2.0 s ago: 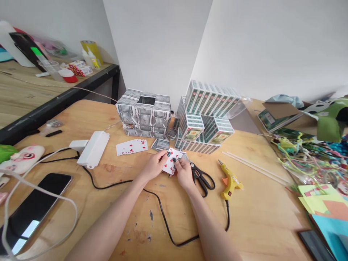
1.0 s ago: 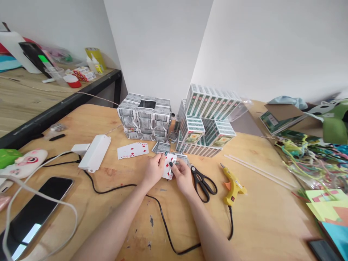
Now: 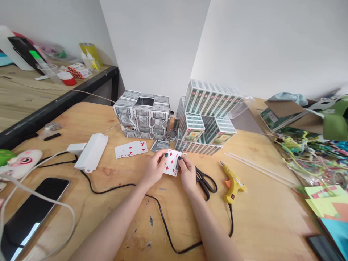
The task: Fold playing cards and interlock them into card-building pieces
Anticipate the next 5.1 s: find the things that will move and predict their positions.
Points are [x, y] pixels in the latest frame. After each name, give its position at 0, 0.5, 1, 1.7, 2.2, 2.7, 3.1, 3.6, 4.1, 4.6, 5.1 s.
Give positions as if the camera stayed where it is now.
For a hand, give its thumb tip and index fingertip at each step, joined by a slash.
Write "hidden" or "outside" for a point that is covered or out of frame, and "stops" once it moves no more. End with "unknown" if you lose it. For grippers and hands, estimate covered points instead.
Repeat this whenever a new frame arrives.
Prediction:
red diamond playing card piece: [172, 162] [172, 163] [172, 162] [172, 165] [172, 166] [172, 167] [174, 168] [170, 165] [168, 166] [160, 170] [158, 174]
left hand: [167, 157]/[170, 151] [168, 157]/[170, 153] [168, 158]/[170, 151] [169, 158]/[171, 154] [168, 159]/[171, 156] [166, 160]/[170, 160] [166, 161]/[169, 162] [167, 158]/[171, 156] [165, 159]/[169, 156] [163, 159]/[163, 160] [163, 161]/[163, 165]
right hand: [179, 159]/[176, 155] [180, 159]/[176, 154] [179, 159]/[178, 150] [179, 160]/[176, 155] [179, 161]/[177, 157] [178, 162]/[177, 159] [177, 163]/[176, 159] [177, 160]/[177, 162] [174, 161]/[174, 164] [170, 167]/[168, 164] [167, 167]/[167, 169]

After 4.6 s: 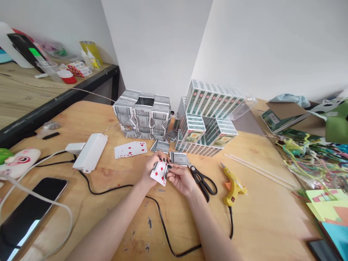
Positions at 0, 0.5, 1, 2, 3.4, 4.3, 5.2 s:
red diamond playing card piece: [160, 172] [157, 175] [162, 166] [167, 165] [170, 165] [171, 163] [172, 162]
left hand: [163, 160]/[162, 162] [163, 163]/[162, 166] [160, 160]/[171, 156] [171, 160]/[174, 161] [170, 159]/[175, 157] [170, 162]/[174, 162] [169, 162]/[171, 161]
right hand: [170, 169]/[168, 166] [167, 169]/[167, 171] [174, 163]/[171, 164] [170, 165]/[164, 168] [174, 162]/[168, 161] [177, 166]/[171, 159] [178, 166]/[174, 160]

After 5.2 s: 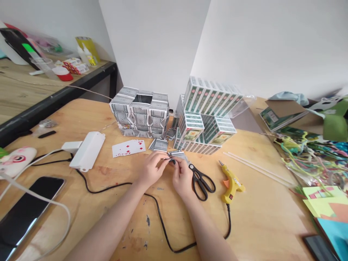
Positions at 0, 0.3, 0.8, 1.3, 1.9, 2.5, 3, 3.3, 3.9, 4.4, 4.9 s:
red diamond playing card piece: [170, 160] [170, 160] [171, 159] [172, 158] [172, 160] [170, 156] [166, 157] [163, 164] [168, 160] [165, 162] [165, 163]
left hand: [167, 161]/[169, 159] [166, 162]/[170, 159] [165, 161]/[170, 157] [164, 161]/[168, 154] [166, 162]/[172, 157] [166, 156]/[166, 151] [159, 153]/[162, 148] [161, 154]/[166, 153] [163, 157]/[167, 159] [159, 159]/[162, 161] [159, 159]/[163, 158]
right hand: [176, 164]/[172, 159] [175, 164]/[173, 158] [176, 163]/[173, 158] [178, 162]/[174, 156] [179, 162]/[175, 158] [180, 157]/[178, 161] [177, 158]/[174, 156] [168, 162]/[166, 161] [174, 158]/[174, 157] [171, 161]/[171, 161] [171, 162]/[170, 160]

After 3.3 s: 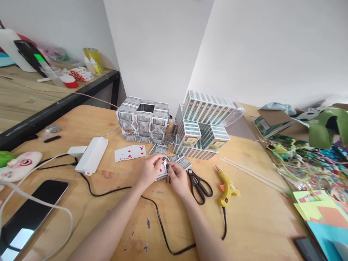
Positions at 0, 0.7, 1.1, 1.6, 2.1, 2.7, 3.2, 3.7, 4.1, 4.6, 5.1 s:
red diamond playing card piece: [163, 168] [169, 165] [166, 167] [165, 168] [164, 170] [166, 175] [162, 172] [165, 169] [166, 170] [166, 169] [171, 167]
left hand: [162, 159]/[166, 158] [164, 161]/[167, 163] [159, 163]/[163, 165] [160, 163]/[164, 163] [160, 163]/[163, 164] [162, 166]/[166, 168] [158, 160]/[162, 160] [168, 162]/[168, 165] [166, 162]/[166, 167] [165, 160]/[164, 166] [168, 166]/[172, 164]
right hand: [168, 167]/[166, 166] [174, 163]/[174, 162] [172, 166]/[171, 166] [171, 166]/[170, 165] [170, 167]/[171, 166] [170, 165]/[163, 170] [167, 167]/[162, 172] [170, 166]/[163, 169] [168, 168]/[166, 176] [168, 169]/[165, 177] [177, 169]/[173, 164]

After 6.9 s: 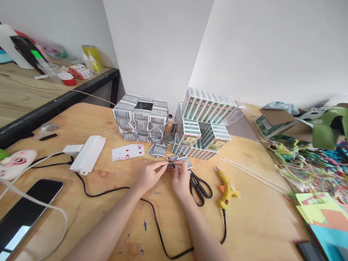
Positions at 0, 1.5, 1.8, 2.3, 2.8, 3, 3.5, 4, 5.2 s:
left hand: [166, 166]/[169, 163] [165, 166]/[171, 158] [166, 166]/[171, 160] [162, 162]/[164, 155] [163, 164]/[166, 162] [164, 164]/[167, 162] [165, 164]/[166, 159] [164, 167]/[169, 154] [163, 167]/[168, 161]

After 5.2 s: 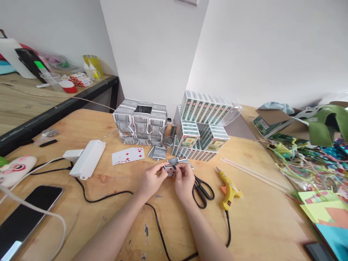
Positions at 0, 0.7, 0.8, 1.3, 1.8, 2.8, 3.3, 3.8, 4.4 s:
right hand: [178, 168]/[177, 168] [173, 167]/[173, 164] [173, 167]/[173, 165] [174, 166]/[169, 166] [176, 166]/[175, 166] [177, 168]/[175, 168] [177, 167]/[175, 168] [176, 167]/[173, 165] [173, 168]/[171, 165]

